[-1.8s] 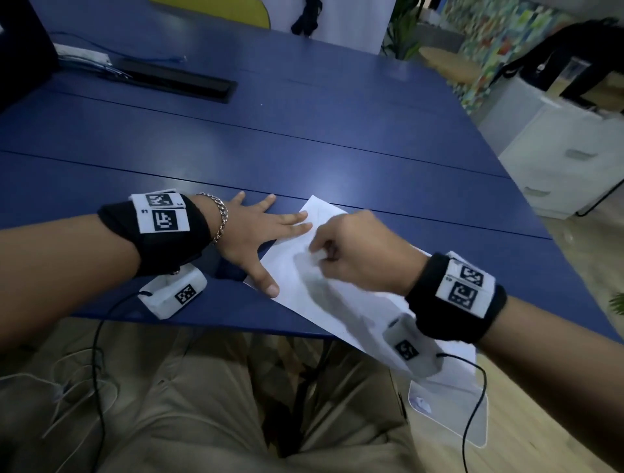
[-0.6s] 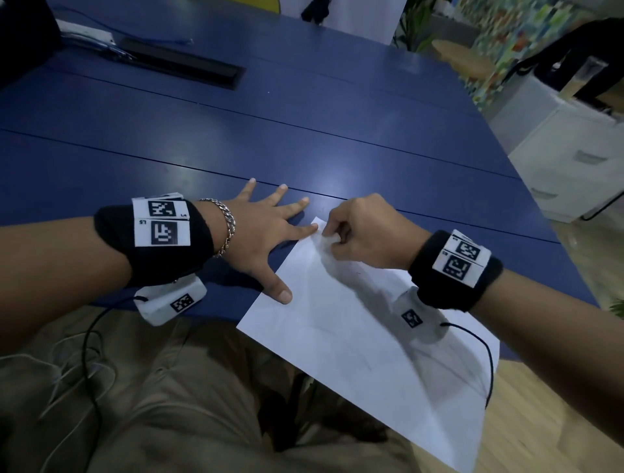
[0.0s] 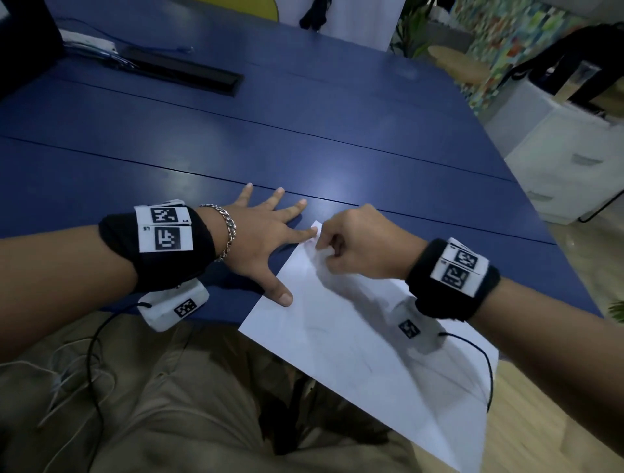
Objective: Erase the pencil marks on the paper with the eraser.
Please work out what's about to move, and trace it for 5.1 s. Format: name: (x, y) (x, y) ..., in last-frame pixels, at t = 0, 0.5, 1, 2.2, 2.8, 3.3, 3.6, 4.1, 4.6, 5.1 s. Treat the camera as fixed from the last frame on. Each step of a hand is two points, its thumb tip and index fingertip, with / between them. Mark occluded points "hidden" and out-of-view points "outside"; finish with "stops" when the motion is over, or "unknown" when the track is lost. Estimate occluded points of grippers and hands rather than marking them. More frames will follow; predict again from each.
white sheet of paper: (370, 328) (371, 341) (370, 341) (366, 311) (363, 317) (363, 318) (363, 317) (361, 315) (358, 309) (358, 309)
small white eraser: (326, 252) (353, 264) (330, 253) (405, 269) (323, 225) (322, 242) (320, 232) (344, 245) (325, 236) (323, 237)
left hand: (291, 303)/(317, 226) (302, 289)/(321, 230) (301, 292)/(322, 229) (313, 272)/(301, 233) (306, 295)/(317, 212) (303, 302)/(316, 213) (302, 302)/(318, 213) (302, 297)/(315, 210) (295, 300)/(315, 216) (294, 303)/(316, 216)
right hand: (330, 261)/(322, 253) (358, 274)/(354, 264) (336, 260)/(328, 251) (407, 277)/(412, 272) (326, 231)/(322, 220) (328, 248)/(316, 239) (326, 241)/(314, 230) (346, 251)/(337, 240) (331, 243)/(323, 232) (329, 243)/(320, 234)

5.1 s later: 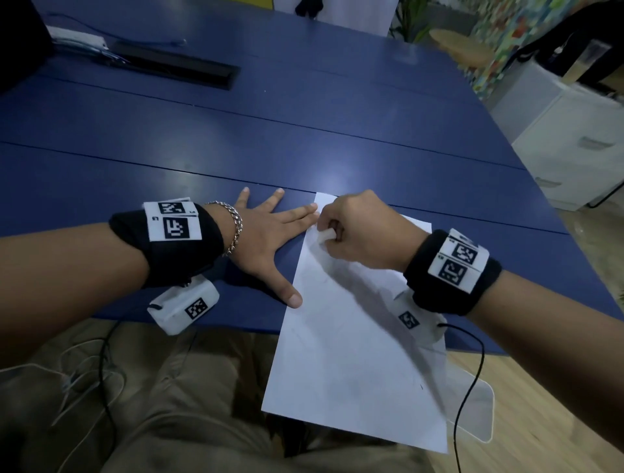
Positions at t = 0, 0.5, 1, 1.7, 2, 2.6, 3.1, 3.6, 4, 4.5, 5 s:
white sheet of paper: (364, 309) (363, 310) (362, 310) (369, 291) stops
small white eraser: (326, 235) (322, 252) (356, 266) (315, 254) (315, 251) (312, 255) (332, 246) (335, 252) (325, 248) (330, 248) (387, 277)
left hand: (298, 305)/(318, 213) (296, 304)/(317, 213) (299, 303)/(318, 209) (307, 300)/(323, 223) (308, 301)/(325, 225) (307, 300)/(324, 224) (308, 300)/(317, 220) (307, 300)/(317, 219) (307, 300)/(318, 220) (307, 299)/(317, 217) (309, 302)/(326, 217)
right hand: (332, 242)/(323, 232) (330, 259)/(320, 251) (362, 268)/(353, 263) (323, 258)/(313, 252) (322, 257)/(313, 252) (320, 259)/(311, 255) (337, 252)/(330, 245) (343, 258)/(335, 254) (331, 253)/(322, 246) (334, 256)/(326, 248) (391, 282)/(386, 275)

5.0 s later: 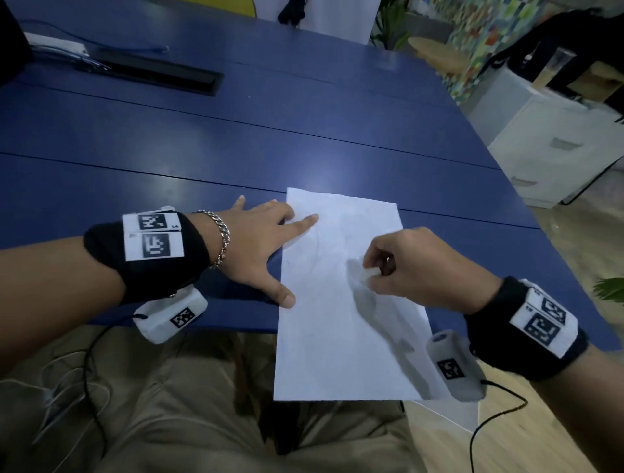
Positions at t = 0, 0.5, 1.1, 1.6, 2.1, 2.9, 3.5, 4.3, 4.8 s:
white sheet of paper: (351, 287) (354, 298) (354, 297) (354, 298) (345, 328) (347, 323) (348, 319) stops
small white eraser: (371, 273) (327, 260) (320, 280) (349, 250) (333, 245) (327, 243) (316, 240) (323, 236) (315, 281)
left hand: (297, 300)/(312, 218) (306, 305)/(312, 220) (306, 304)/(313, 220) (305, 306)/(313, 221) (298, 297)/(307, 213) (299, 295)/(299, 205) (299, 297)/(304, 209) (301, 299)/(311, 214) (300, 298)/(309, 215)
right hand: (375, 278)/(370, 272) (331, 267)/(319, 258) (325, 286)/(316, 281) (355, 259)/(346, 252) (340, 252)/(327, 243) (331, 250)/(321, 241) (319, 246)/(313, 236) (328, 244)/(319, 233) (322, 288)/(314, 279)

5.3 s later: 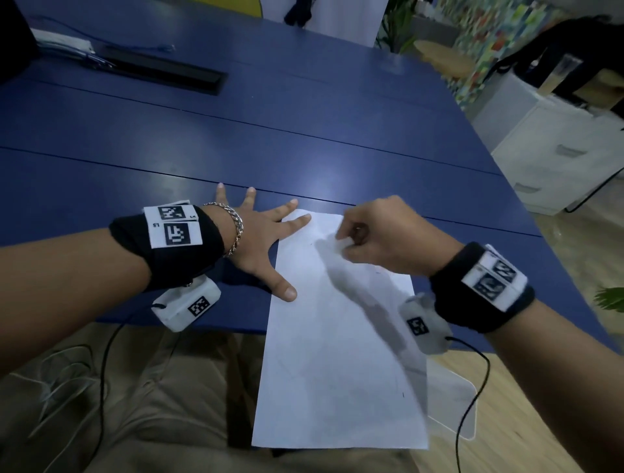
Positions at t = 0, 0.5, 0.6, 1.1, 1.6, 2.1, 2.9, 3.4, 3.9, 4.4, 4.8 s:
white sheet of paper: (339, 319) (355, 312) (355, 311) (353, 311) (353, 312) (353, 311) (353, 308) (349, 310) (289, 309) (292, 304) (293, 304)
small white eraser: (343, 244) (380, 287) (371, 274) (332, 252) (328, 281) (351, 272) (326, 254) (340, 236) (354, 277) (367, 223) (381, 215)
left hand: (297, 300)/(309, 215) (300, 294)/(272, 246) (304, 296)/(300, 233) (311, 301)/(327, 216) (312, 301)/(327, 216) (313, 300)/(326, 217) (315, 288)/(322, 211) (310, 286)/(322, 210) (291, 230)/(330, 225) (331, 292)/(342, 216) (333, 292)/(349, 221)
right hand: (349, 251)/(342, 244) (388, 288)/(381, 288) (376, 280)/(368, 274) (338, 257)/(331, 249) (333, 285)/(326, 281) (351, 283)/(347, 269) (334, 258)/(323, 252) (346, 241)/(338, 233) (357, 282)/(353, 279) (369, 229)/(367, 220) (383, 218)/(380, 214)

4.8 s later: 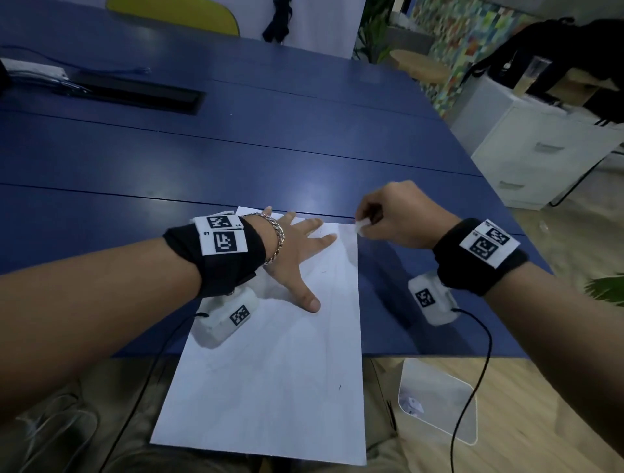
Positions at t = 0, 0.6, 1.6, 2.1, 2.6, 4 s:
white sheet of paper: (279, 322) (278, 319) (279, 307) (279, 301) (278, 300) (286, 287)
small white eraser: (362, 225) (346, 248) (352, 260) (342, 237) (336, 261) (353, 254)
left hand: (318, 308)/(331, 233) (324, 305)/(336, 225) (326, 295)/(340, 214) (318, 306)/(331, 226) (315, 307)/(331, 227) (312, 302)/(326, 223)
right hand: (364, 228)/(361, 224) (350, 254)/(342, 246) (353, 264)/(349, 258) (342, 243)/(340, 234) (340, 267)/(329, 259) (357, 261)/(348, 253)

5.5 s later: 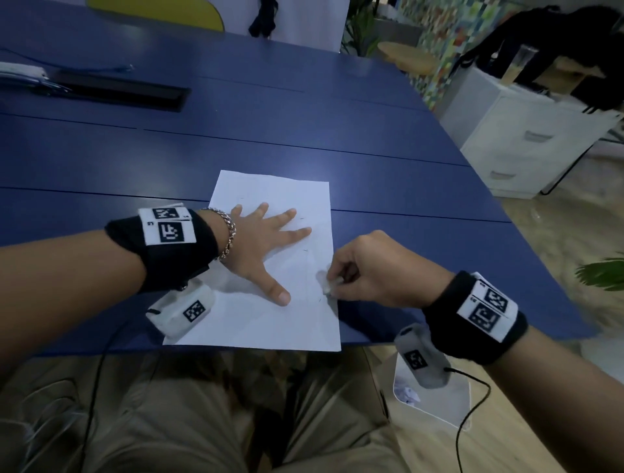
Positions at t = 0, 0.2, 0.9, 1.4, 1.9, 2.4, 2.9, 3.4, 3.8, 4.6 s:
white sheet of paper: (265, 256) (266, 256) (264, 255) (264, 255) (267, 257) (267, 256) (266, 256) (269, 256) (274, 276) (281, 295)
small white eraser: (332, 284) (325, 248) (309, 270) (329, 262) (313, 254) (309, 289) (313, 296) (323, 314) (340, 312) (284, 237)
left hand: (287, 300)/(306, 227) (289, 304)/(300, 217) (289, 305)/(300, 215) (290, 305)/(302, 217) (288, 323)/(304, 237) (288, 325)/(305, 237) (287, 324)/(306, 237) (226, 223)/(252, 195) (236, 247)/(251, 213) (269, 258)/(280, 203)
right hand: (330, 289)/(333, 284) (327, 256)/(323, 246) (312, 273)/(304, 264) (330, 266)/(323, 259) (315, 260)/(310, 252) (312, 293)/(304, 286) (316, 302)/(308, 293) (321, 323)/(317, 306) (336, 317)/(334, 311) (291, 238)/(284, 234)

